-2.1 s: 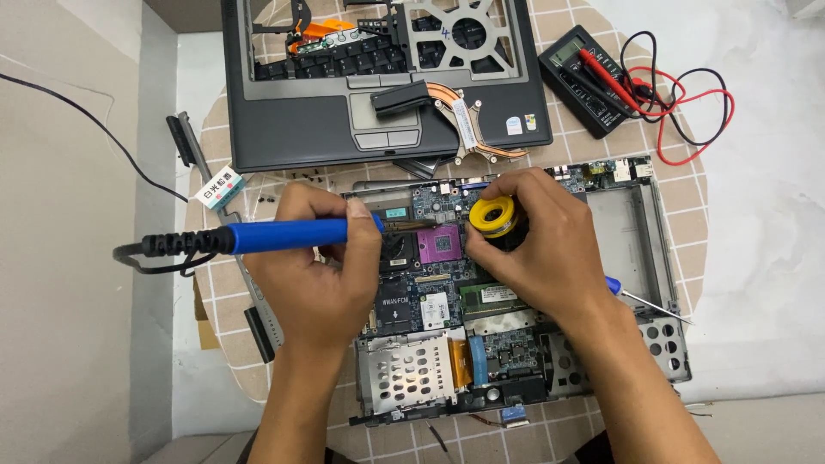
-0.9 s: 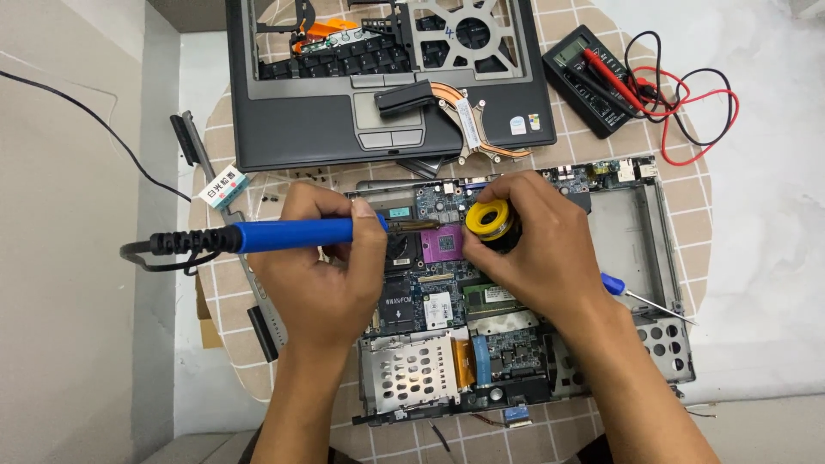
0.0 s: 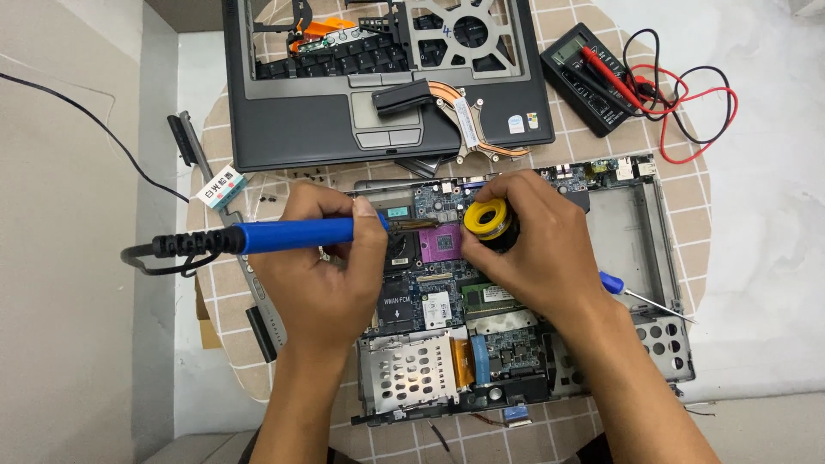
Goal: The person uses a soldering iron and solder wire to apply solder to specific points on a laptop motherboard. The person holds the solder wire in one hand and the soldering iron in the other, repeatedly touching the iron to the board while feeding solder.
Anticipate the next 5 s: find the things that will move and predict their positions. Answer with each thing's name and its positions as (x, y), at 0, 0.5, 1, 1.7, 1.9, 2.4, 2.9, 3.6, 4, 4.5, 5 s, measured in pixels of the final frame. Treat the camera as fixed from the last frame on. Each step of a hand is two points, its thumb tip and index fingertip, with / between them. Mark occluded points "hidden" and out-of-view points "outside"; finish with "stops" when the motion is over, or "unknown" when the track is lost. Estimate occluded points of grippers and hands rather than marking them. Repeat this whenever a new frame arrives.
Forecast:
blue soldering iron: (297, 233) (297, 234) (293, 232) (291, 232) (293, 230) (291, 223) stops
left hand: (369, 203)/(360, 227) (369, 204)/(361, 227) (363, 201)/(357, 223) (361, 198)/(353, 222) (362, 199)/(355, 224) (361, 198)/(357, 220) (359, 194)/(357, 218) stops

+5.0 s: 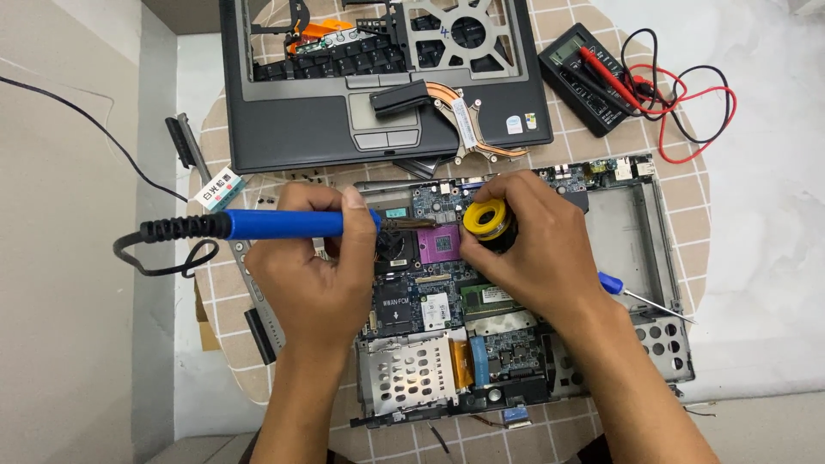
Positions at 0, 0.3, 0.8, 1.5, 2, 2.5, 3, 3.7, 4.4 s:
blue soldering iron: (287, 224) (280, 232) (288, 229) (301, 235) stops
left hand: (354, 194)/(353, 219) (349, 198)/(345, 225) (355, 197)/(354, 221) (369, 201)/(365, 224) stops

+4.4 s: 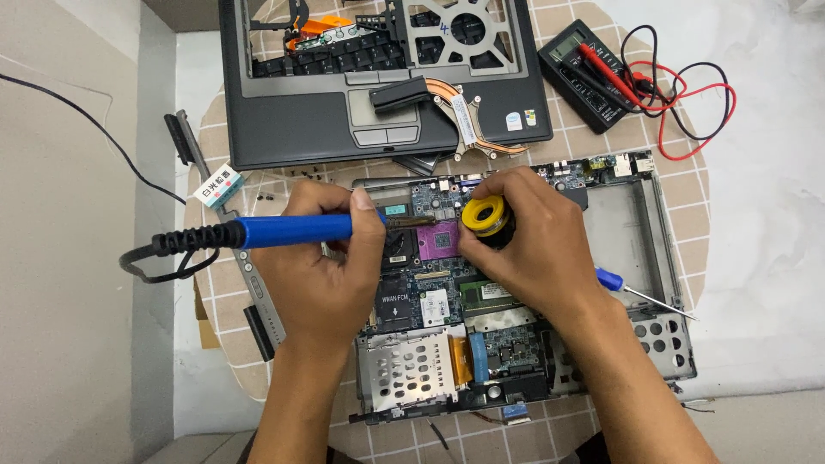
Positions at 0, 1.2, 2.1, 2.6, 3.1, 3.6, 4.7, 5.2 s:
blue soldering iron: (295, 228) (296, 229) (284, 225) (290, 229) (290, 230) (304, 239) (280, 229) (274, 226)
left hand: (365, 195)/(363, 219) (366, 195)/(364, 220) (354, 192)/(351, 221) (360, 193)/(360, 219) (363, 195)/(358, 218) (375, 201)/(370, 224) (347, 197)/(347, 225) (349, 193)/(346, 220)

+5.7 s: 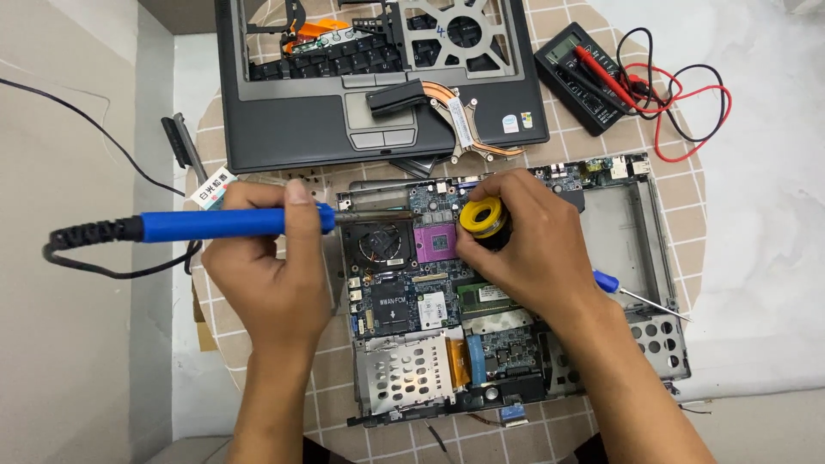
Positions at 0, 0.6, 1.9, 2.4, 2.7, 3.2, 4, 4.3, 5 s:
blue soldering iron: (229, 223) outside (45, 207) (26, 207) outside outside (257, 195) (264, 192) (268, 192)
left hand: (299, 185)/(304, 216) outside/(17, 211) (102, 158)/(112, 188) (88, 163)/(95, 186) (51, 182)/(60, 197) outside/(20, 264) (305, 170)/(312, 199) (312, 170)/(318, 198) (318, 171)/(325, 196)

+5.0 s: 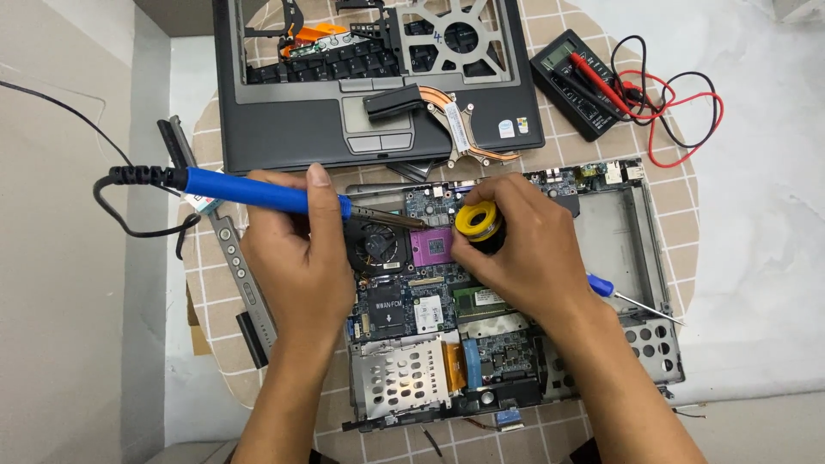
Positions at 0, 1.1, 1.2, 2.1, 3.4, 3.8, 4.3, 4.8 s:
blue soldering iron: (266, 195) (276, 216) (271, 216) (276, 216) (259, 222) (264, 222) (277, 226) outside
left hand: (316, 174)/(322, 199) (347, 200)/(339, 210) (342, 198)/(337, 211) (345, 198)/(337, 209) (333, 199)/(328, 212) (337, 200)/(333, 212) (350, 204)/(341, 214) outside/(22, 253)

